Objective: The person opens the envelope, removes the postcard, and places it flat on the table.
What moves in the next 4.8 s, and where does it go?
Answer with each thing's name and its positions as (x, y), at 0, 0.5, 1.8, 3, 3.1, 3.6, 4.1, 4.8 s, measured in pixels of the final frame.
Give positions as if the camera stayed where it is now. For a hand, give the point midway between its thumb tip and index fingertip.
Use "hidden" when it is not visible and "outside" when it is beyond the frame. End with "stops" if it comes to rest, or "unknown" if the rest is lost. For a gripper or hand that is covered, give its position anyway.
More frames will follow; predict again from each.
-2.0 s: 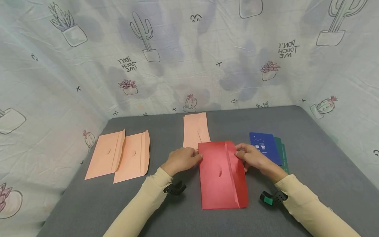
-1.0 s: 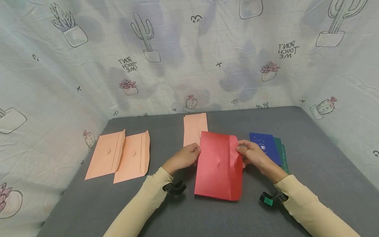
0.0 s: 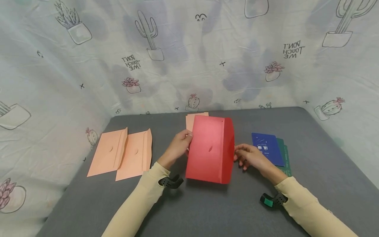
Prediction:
red envelope: (211, 149) (201, 140) (172, 128) (151, 128) (149, 128) (143, 130) (139, 134) (138, 139)
left hand: (192, 137) (181, 129) (152, 121) (130, 124) (128, 124) (122, 127) (118, 132) (118, 137)

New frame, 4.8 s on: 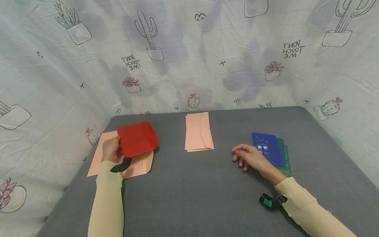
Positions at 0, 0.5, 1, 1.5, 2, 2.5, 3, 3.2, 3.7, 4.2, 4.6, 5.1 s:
left hand: (118, 137) (116, 138) (113, 116) (143, 115) (173, 130) (183, 131) (190, 130) (193, 131) (193, 127) (194, 130) (192, 129) (184, 130)

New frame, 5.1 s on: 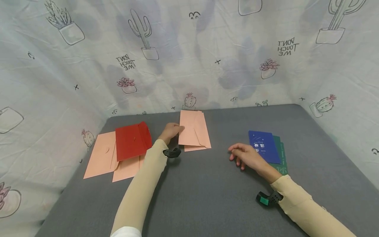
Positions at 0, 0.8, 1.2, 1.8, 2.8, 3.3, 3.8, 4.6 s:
pink envelope: (192, 128) (193, 131) (196, 129) (201, 132) (206, 164) (212, 174) (212, 180) (213, 182)
left hand: (181, 130) (179, 131) (181, 129) (184, 133) (188, 165) (194, 174) (195, 177) (202, 185)

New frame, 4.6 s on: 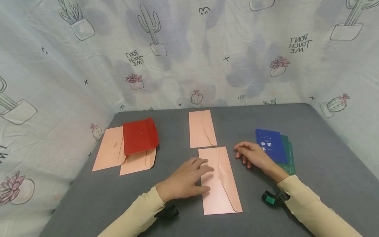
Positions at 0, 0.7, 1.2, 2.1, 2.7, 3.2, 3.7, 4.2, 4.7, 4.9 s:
left hand: (208, 182) (211, 193) (211, 193) (212, 193) (211, 193) (211, 193) (210, 194) (211, 193) (210, 187) (209, 187)
right hand: (236, 150) (223, 157) (214, 174) (216, 172) (219, 174) (226, 162) (230, 165) (227, 168) stops

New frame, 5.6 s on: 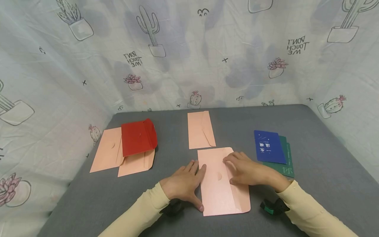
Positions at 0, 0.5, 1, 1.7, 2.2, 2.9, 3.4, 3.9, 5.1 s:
right hand: (226, 173) (225, 172) (223, 170) (221, 168) (221, 169) (225, 173) (225, 177) (223, 172) (223, 161)

